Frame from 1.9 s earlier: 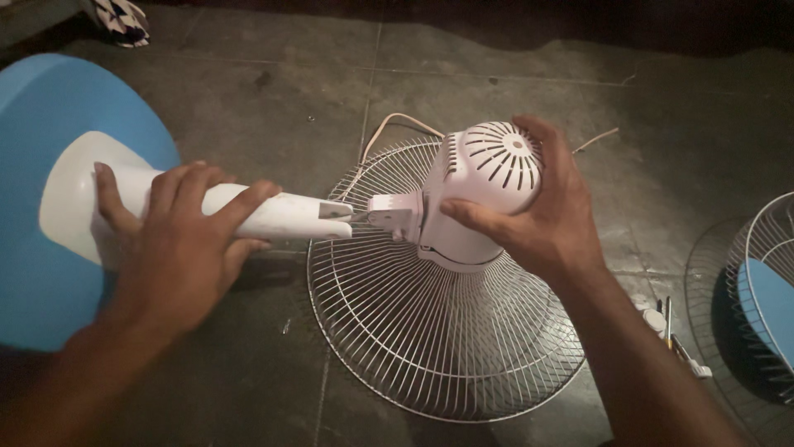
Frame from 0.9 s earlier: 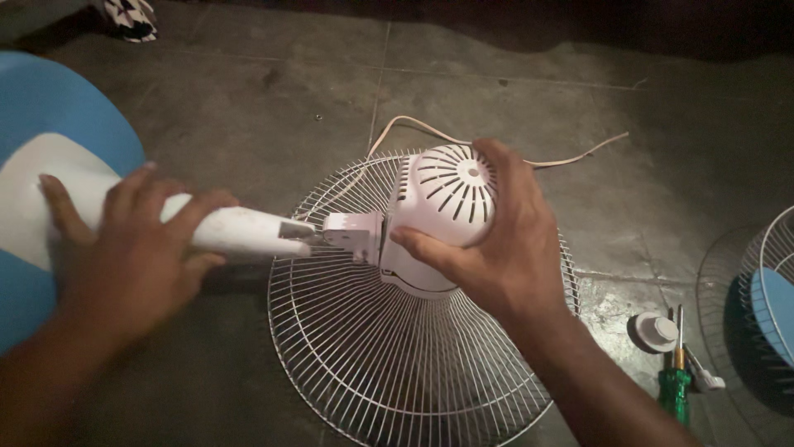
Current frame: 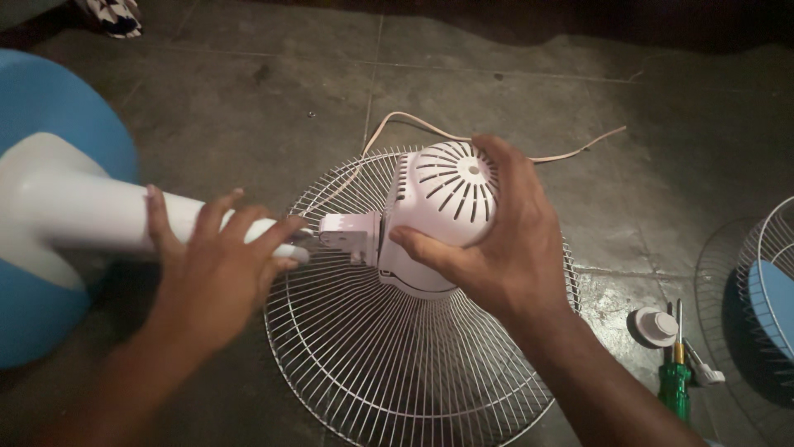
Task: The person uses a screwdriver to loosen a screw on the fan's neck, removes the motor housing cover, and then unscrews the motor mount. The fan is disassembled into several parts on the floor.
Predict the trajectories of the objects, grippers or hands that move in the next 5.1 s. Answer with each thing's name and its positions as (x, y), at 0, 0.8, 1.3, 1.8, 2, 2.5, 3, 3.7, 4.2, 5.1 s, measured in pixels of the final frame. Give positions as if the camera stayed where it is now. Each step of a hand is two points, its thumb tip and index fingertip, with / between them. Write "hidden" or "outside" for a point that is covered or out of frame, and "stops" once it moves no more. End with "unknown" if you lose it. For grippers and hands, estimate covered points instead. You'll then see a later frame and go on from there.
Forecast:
white fan stand with blue base: (68, 209) (71, 208) (69, 205) (74, 201) (74, 201) (81, 198) (82, 171) (84, 148) (92, 138) (155, 89)
fan motor with rear wire grille: (419, 304) (417, 303) (415, 299) (415, 299) (415, 299) (416, 302) (409, 306) (391, 313) (392, 311) (402, 308)
white vented motor cover: (440, 214) (431, 216) (433, 212) (433, 212) (433, 212) (440, 209) (436, 214) (405, 224) (395, 221) (391, 217)
small white oscillation knob pin: hidden hidden hidden hidden hidden hidden hidden hidden (461, 215) (449, 233)
left hand: (291, 265)/(296, 222) (274, 267)/(289, 223) (305, 292)/(302, 221) (282, 259)/(215, 233) (193, 241)/(138, 260) (180, 200)/(105, 208) (190, 188)/(96, 185) (181, 189)/(116, 191) (234, 207)/(140, 186) (276, 146)/(180, 127)
right hand: (401, 241)/(481, 144) (391, 243)/(474, 146) (445, 245)/(472, 156) (496, 227)/(490, 188) (505, 277)/(509, 178) (443, 309)/(445, 209) (438, 314)/(448, 218) (392, 329)/(433, 236) (382, 326)/(432, 231) (370, 326)/(442, 243)

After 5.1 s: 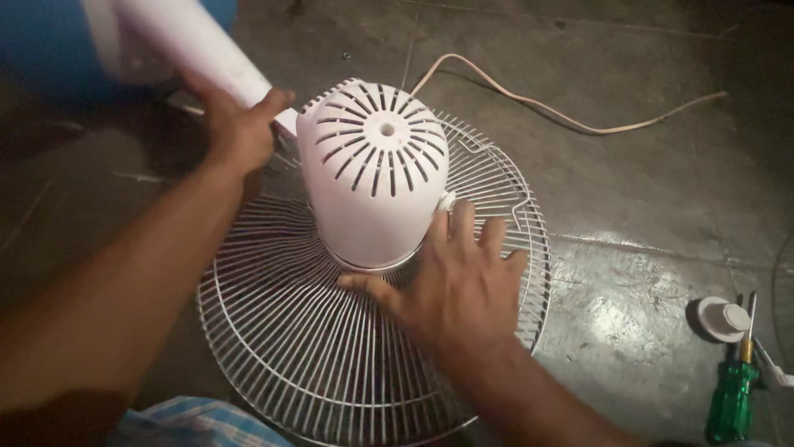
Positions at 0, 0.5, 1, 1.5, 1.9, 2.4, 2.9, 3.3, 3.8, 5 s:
white fan stand with blue base: (161, 22) (243, 24) (271, 28) (266, 42) stops
fan motor with rear wire grille: (375, 276) (382, 273) (359, 274) (369, 278) (371, 273) (365, 277) (367, 280) (364, 284) (363, 280) (399, 276)
white vented motor cover: (373, 171) (382, 163) (323, 176) (345, 176) (339, 167) (339, 174) (342, 175) (342, 178) (343, 173) (398, 164)
small white oscillation knob pin: (447, 200) (450, 197) (371, 230) (389, 224) (386, 209) (388, 220) (392, 218) (395, 220) (395, 216) hidden
left hand: (286, 94)/(193, 67) (310, 82)/(247, 29) (278, 90)/(295, 107) (358, 148)/(321, 86) (340, 131)/(316, 94) (336, 140)/(314, 99) (339, 139)/(317, 99) (340, 143)/(319, 102) (347, 149)/(319, 104) (370, 332)/(300, 184)
right hand: (340, 290)/(441, 211) (348, 283)/(443, 224) (338, 291)/(407, 256) (362, 286)/(409, 247) (373, 268)/(415, 215) (425, 240)/(436, 212) (393, 225)/(406, 211) (390, 238)/(403, 223) (388, 230)/(406, 218) (456, 191)/(468, 186)

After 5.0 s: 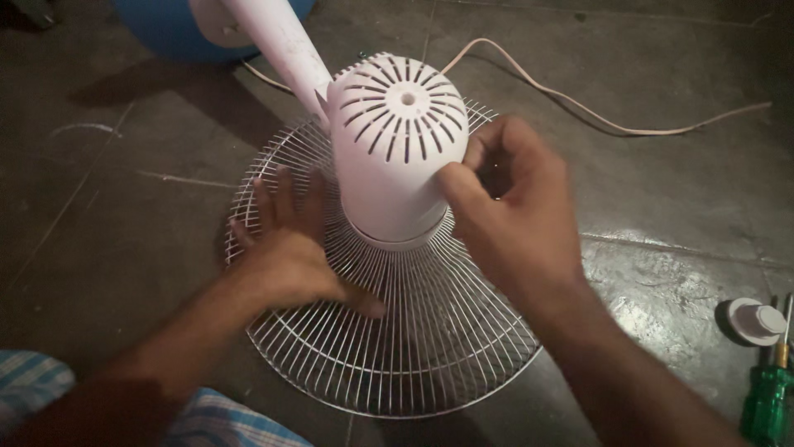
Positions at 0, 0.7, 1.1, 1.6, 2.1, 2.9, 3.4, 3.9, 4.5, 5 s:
white vented motor cover: (397, 147) (397, 147) (384, 144) (387, 144) (381, 142) (388, 140) stops
small white oscillation knob pin: hidden hidden (451, 179) (452, 182) (453, 184) (465, 186) stops
left hand: (374, 316)/(309, 174) (366, 307)/(310, 167) (422, 243)/(296, 101) (418, 249)/(313, 98) (415, 246)/(309, 105) (419, 243)/(311, 103) (415, 243)/(312, 107) (415, 243)/(309, 107) (414, 246)/(319, 106) (414, 239)/(318, 101)
right hand: (453, 173)/(465, 168) (449, 171)/(465, 163) (440, 184)/(458, 168) (452, 173)/(449, 170) (440, 192)/(442, 183) (410, 190)/(451, 187) (408, 186)/(451, 192) (409, 185)/(452, 198) (403, 185)/(452, 218) (409, 176)/(468, 223)

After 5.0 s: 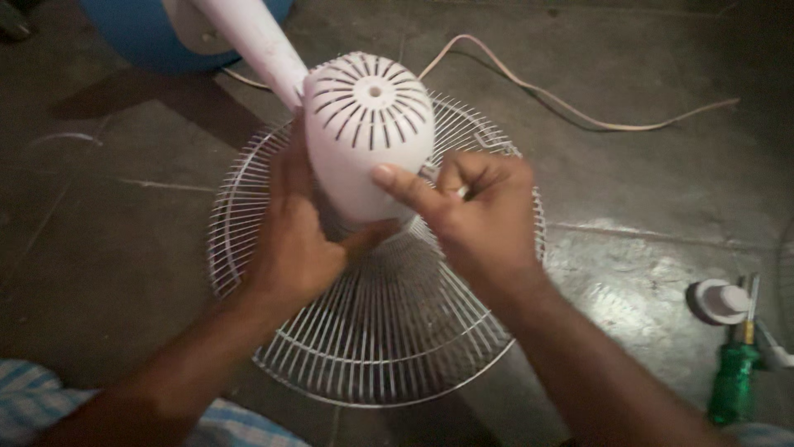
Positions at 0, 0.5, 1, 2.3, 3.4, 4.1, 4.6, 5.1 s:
small white oscillation knob pin: (447, 184) (484, 199) (488, 229) (396, 204) (445, 211) hidden (774, 292) (753, 280)
round white blade cap: (722, 300) (722, 300) (722, 300) (722, 300) (722, 300) (722, 300) (717, 293) (713, 287)
left hand: (397, 237)/(298, 103) (401, 241)/(308, 111) (358, 205)/(307, 160) (327, 215)/(349, 158) (408, 254)/(432, 212) (641, 295)/(628, 239) (751, 285)/(701, 239) (693, 305)/(682, 282)
right hand: (388, 174)/(447, 218) (415, 167)/(460, 221) (529, 117)/(513, 220) (481, 232)/(459, 227) (456, 240)/(445, 231) (633, 226)/(640, 240) (744, 308)/(695, 273) (747, 305)/(732, 278)

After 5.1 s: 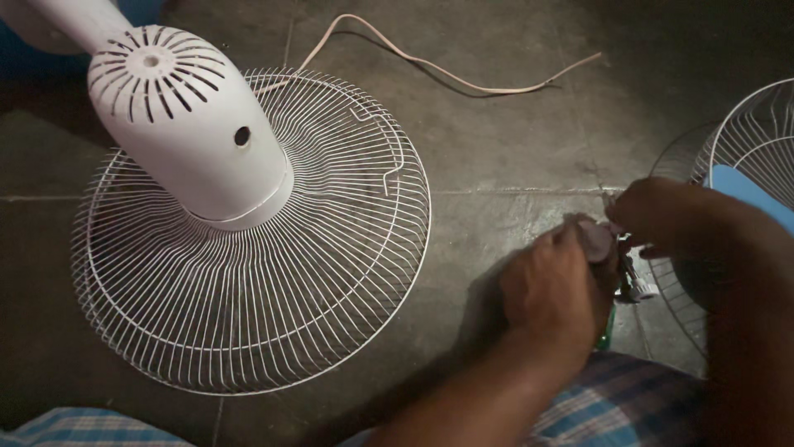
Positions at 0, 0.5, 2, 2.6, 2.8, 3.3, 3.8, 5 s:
white fan stand with blue base: (65, 20) (65, 20) (65, 20) (65, 20) (65, 20) outside outside outside
fan motor with rear wire grille: (251, 230) (251, 230) (251, 230) (251, 230) (251, 230) (250, 244) (254, 250) (285, 239)
white vented motor cover: (192, 123) (192, 123) (192, 123) (192, 123) (192, 123) (204, 132) (214, 138) (257, 122)
small white oscillation knob pin: (595, 231) (587, 223) (583, 249) stops
round white blade cap: (594, 241) (572, 238) (555, 256) stops
green-handled screwdriver: (605, 329) (609, 312) stops
left hand: (582, 261)/(573, 240) (558, 240)/(556, 218) (208, 211)/(82, 139) (85, 138)/(72, 140) (104, 133)/(109, 133) (143, 60)/(170, 82) (182, 79)/(196, 87) (169, 123)/(179, 129)
right hand: (641, 252)/(628, 229) (589, 215)/(587, 230) (568, 190)/(595, 194) (405, 195)/(444, 86) (296, 273)/(368, 119) (230, 303)/(325, 179) (252, 312)/(317, 178) (276, 235)/(337, 130)

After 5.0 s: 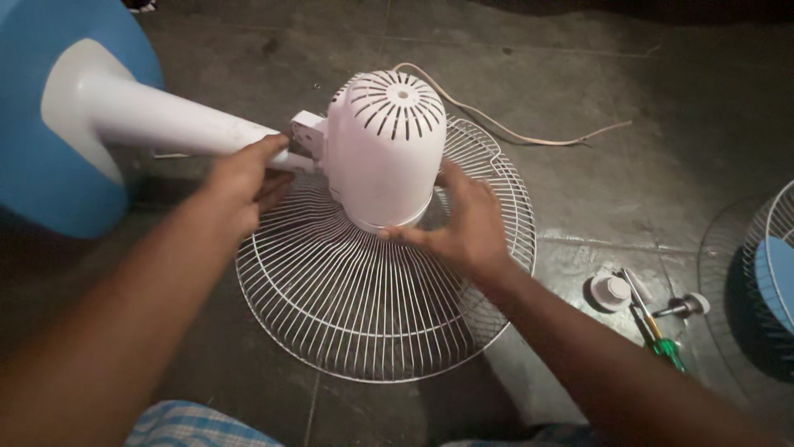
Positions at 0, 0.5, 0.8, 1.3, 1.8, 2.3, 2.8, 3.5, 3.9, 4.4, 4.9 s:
white fan stand with blue base: (114, 109) (114, 107) (110, 100) (161, 101) stops
fan motor with rear wire grille: (385, 245) (383, 254) (380, 258) (372, 259) (375, 249) (377, 253) (381, 245) (388, 239) (389, 236) (398, 247) (402, 274)
white vented motor cover: (386, 148) (384, 162) (382, 169) (378, 159) (374, 160) (372, 161) (365, 157) (360, 152) (350, 149) (351, 146) (454, 193)
left hand: (282, 141)/(283, 146) (281, 152)/(289, 160) (270, 164)/(263, 170) (390, 207)/(314, 132) (409, 235)/(300, 145) (410, 237)/(299, 147) (405, 232)/(306, 153) (406, 231)/(311, 149) (408, 233)/(310, 154) (414, 235)/(296, 152) (470, 277)/(378, 167)
right hand: (382, 240)/(432, 159) (391, 261)/(425, 180) (388, 267)/(425, 189) (390, 252)/(420, 189) (405, 244)/(415, 171) (401, 247)/(413, 166) (404, 239)/(408, 158) (407, 235)/(402, 148) (405, 232)/(402, 148) (414, 241)/(407, 141) (503, 275)/(478, 198)

